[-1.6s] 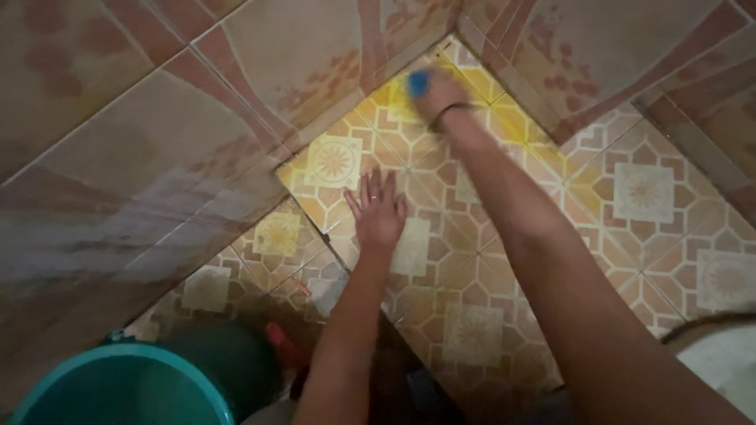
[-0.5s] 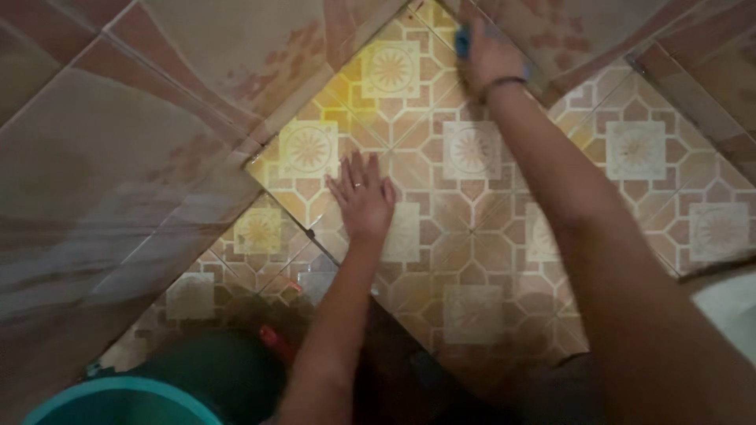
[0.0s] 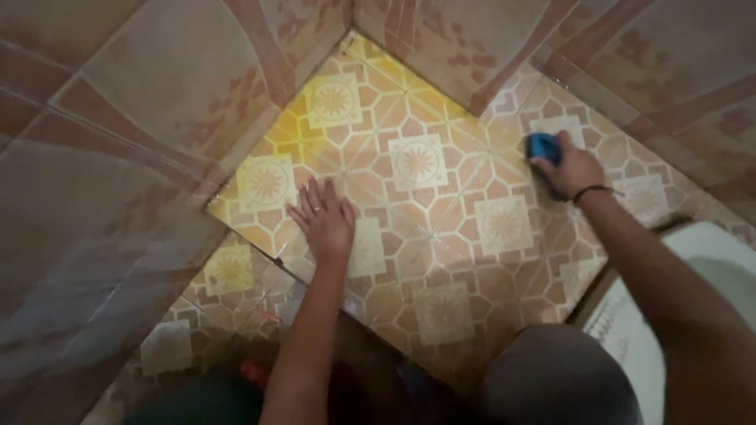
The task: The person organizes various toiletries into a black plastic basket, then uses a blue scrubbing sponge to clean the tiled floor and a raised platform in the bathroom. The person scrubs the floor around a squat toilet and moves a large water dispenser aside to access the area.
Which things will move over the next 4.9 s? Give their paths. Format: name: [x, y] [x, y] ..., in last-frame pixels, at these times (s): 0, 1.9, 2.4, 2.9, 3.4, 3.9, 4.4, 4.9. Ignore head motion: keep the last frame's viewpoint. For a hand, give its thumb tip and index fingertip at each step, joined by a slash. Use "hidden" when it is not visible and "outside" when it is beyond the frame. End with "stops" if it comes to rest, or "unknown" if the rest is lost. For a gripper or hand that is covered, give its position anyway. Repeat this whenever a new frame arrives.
blue scrub brush: [546, 152] [371, 80] [341, 67] [412, 80] [477, 135] [432, 100] [466, 124] [462, 173]
right hand: [518, 161]/[541, 136] [336, 69]/[352, 52] [338, 85]/[347, 65] [408, 97]/[423, 68] [463, 147]/[485, 124] [425, 122]/[443, 96] [450, 154]/[465, 134] [458, 182]/[466, 167]

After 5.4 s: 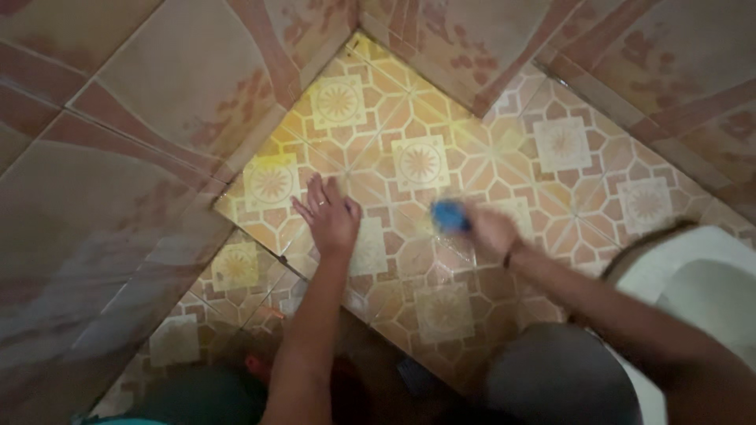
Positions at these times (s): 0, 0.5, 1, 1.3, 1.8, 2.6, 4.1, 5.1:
blue scrub brush: [451, 216] [433, 268] [394, 181] [376, 128] [385, 58] [262, 154] [287, 122] [280, 134]
right hand: [459, 219]/[464, 195] [454, 223]/[451, 226] [397, 182]/[400, 161] [374, 135]/[383, 107] [382, 76]/[396, 46] [275, 174]/[263, 142] [281, 147]/[267, 126] [291, 143]/[275, 127]

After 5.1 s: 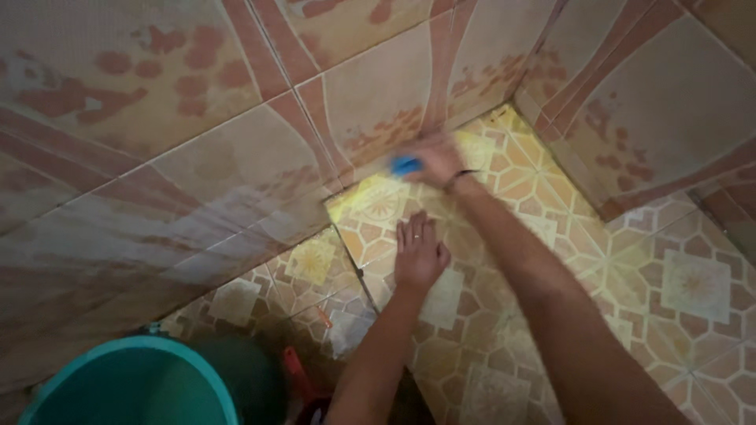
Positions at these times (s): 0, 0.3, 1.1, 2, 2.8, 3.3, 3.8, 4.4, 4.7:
blue scrub brush: [406, 165] [398, 173] [434, 156] [579, 235] [639, 277] [672, 329] [585, 410] outside outside
left hand: [440, 247]/[427, 221] [441, 246]/[427, 220] [440, 248]/[429, 223] [438, 245]/[428, 220] [443, 247]/[432, 220] [444, 247]/[435, 222] [443, 247]/[434, 222] [445, 250]/[439, 223] [452, 267]/[451, 240]
right hand: [412, 176]/[405, 157] [402, 186]/[396, 166] [427, 168]/[440, 150] [563, 240]/[593, 230] [604, 289]/[624, 289] [653, 340]/[670, 330] [576, 418]/[591, 406] outside outside

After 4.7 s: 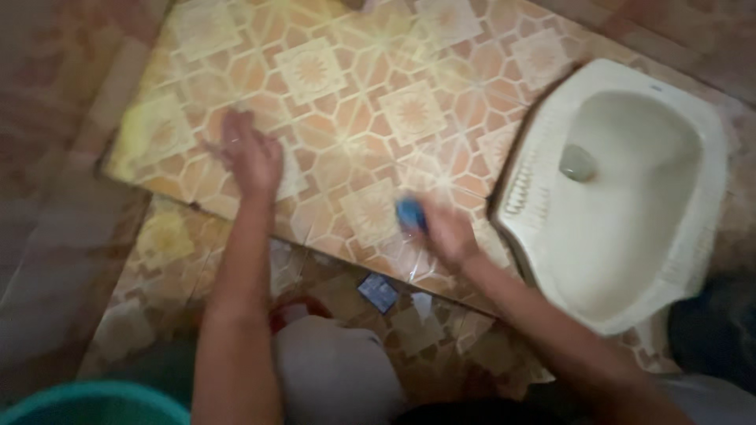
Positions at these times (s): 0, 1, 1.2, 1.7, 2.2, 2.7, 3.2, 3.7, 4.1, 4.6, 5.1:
blue scrub brush: [412, 215] [325, 238] [380, 204] [486, 172] [492, 165] [492, 163] [486, 183] [508, 126] stops
left hand: [267, 139]/[244, 114] [270, 165]/[246, 140] [304, 159]/[291, 133] [409, 192]/[408, 158] stops
right hand: [407, 229]/[416, 198] [327, 259]/[321, 231] [391, 219]/[387, 187] [470, 151]/[489, 137] [495, 139]/[522, 124] [461, 207]/[461, 196] [460, 200]/[469, 200] [464, 186]/[466, 183] [465, 181]/[471, 180] [470, 171]/[476, 171] [467, 169]/[481, 171]

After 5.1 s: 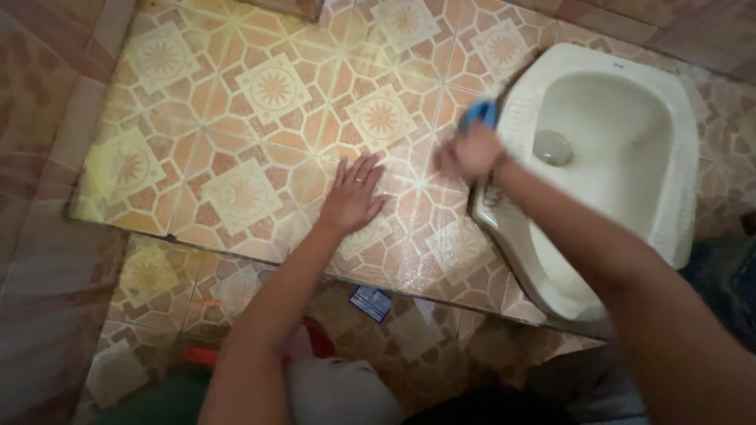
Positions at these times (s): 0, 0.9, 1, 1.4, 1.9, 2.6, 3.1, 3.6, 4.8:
blue scrub brush: [478, 119] [469, 148] [456, 212] [459, 230] [474, 284] [496, 266] [454, 263] [465, 312] [374, 160]
left hand: [385, 198]/[379, 168] [384, 198]/[379, 168] [383, 196]/[378, 165] [384, 198]/[378, 165] [386, 199]/[380, 167] [387, 198]/[382, 168] [385, 191]/[376, 169] [331, 168]/[312, 143] [294, 192]/[288, 172]
right hand: [441, 168]/[455, 168] [432, 193]/[434, 194] [431, 248]/[432, 251] [445, 253]/[468, 216] [459, 297]/[465, 271] [480, 279]/[495, 258] [448, 282]/[450, 250] [478, 326]/[458, 298] [373, 179]/[372, 146]

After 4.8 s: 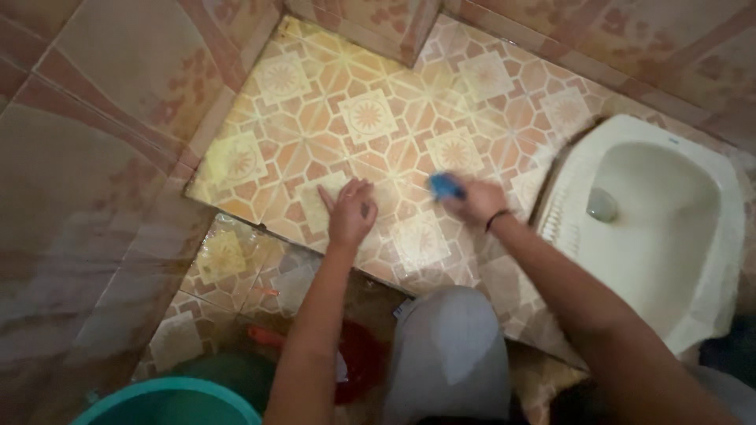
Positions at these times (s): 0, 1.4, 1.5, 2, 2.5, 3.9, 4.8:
blue scrub brush: [446, 188] [463, 27] [455, 26] [444, 39] [435, 99] [487, 169] [495, 30]
left hand: [374, 204]/[371, 186] [412, 158]/[400, 139] [419, 152]/[405, 130] [420, 141]/[402, 138] [425, 141]/[405, 137] [431, 146]/[411, 146] [427, 142]/[406, 133]
right hand: [444, 204]/[446, 175] [452, 38]/[463, 15] [446, 40]/[454, 14] [437, 55]/[446, 33] [436, 112]/[438, 79] [498, 147]/[488, 149] [485, 46]/[500, 20]

